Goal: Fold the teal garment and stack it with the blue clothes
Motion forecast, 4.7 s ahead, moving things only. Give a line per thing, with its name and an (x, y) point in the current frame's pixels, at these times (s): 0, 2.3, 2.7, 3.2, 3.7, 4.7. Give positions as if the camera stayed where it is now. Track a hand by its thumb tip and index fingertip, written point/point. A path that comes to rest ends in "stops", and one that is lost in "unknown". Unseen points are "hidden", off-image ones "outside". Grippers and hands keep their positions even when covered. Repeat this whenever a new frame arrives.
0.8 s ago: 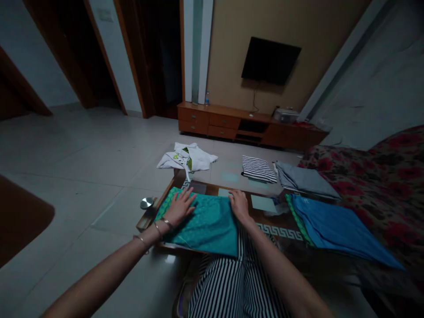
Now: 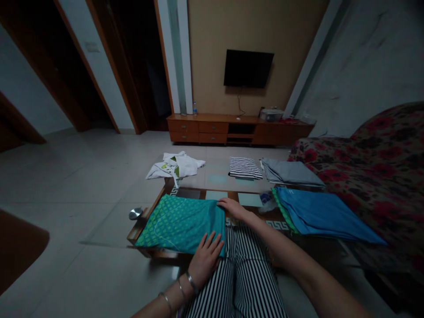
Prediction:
teal marathon T-shirt: (184, 224) (198, 225) (229, 223) (246, 231) stops
right hand: (224, 209)/(216, 206) (243, 211)/(243, 209) (265, 234)/(266, 234) (286, 251)/(290, 245) (233, 261)/(228, 259) (223, 227)/(225, 220)

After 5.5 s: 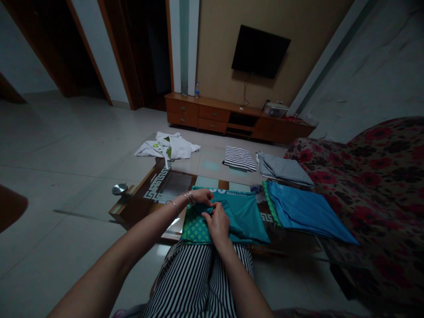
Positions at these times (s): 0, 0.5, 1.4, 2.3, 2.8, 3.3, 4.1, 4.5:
teal marathon T-shirt: (230, 216) (226, 218) (228, 216) (225, 216) (223, 216) (226, 220) (228, 222) (231, 225)
left hand: (214, 208)/(209, 204) (217, 202)/(216, 198) (220, 186)/(229, 186) (216, 184)/(224, 183) (213, 189)/(221, 191) (193, 219)/(198, 221) (196, 235)/(196, 225) (193, 237)/(193, 226)
right hand: (206, 212)/(212, 207) (218, 212)/(216, 207) (209, 219)/(202, 213) (225, 210)/(219, 201) (211, 205)/(211, 195) unknown

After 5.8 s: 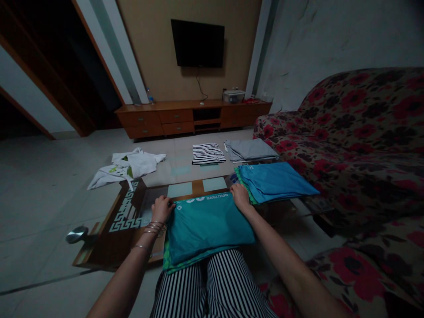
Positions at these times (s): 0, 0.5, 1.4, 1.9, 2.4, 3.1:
teal marathon T-shirt: (207, 227) (206, 227) (271, 177) (272, 174) (273, 171) (271, 177)
left hand: (174, 205)/(172, 204) (177, 222)/(166, 225) (256, 156)/(251, 153) unknown
right hand: (231, 191)/(231, 191) (240, 214)/(247, 212) (316, 156)/(313, 158) unknown

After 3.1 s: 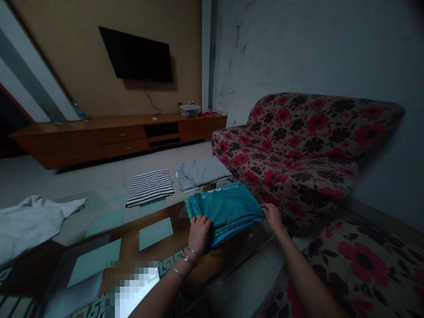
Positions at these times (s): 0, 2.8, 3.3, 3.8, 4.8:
teal marathon T-shirt: (227, 208) outside stops
white hoodie with green print: (30, 225) hidden hidden outside outside
right hand: (265, 209)/(262, 207) (203, 278)/(204, 241) unknown

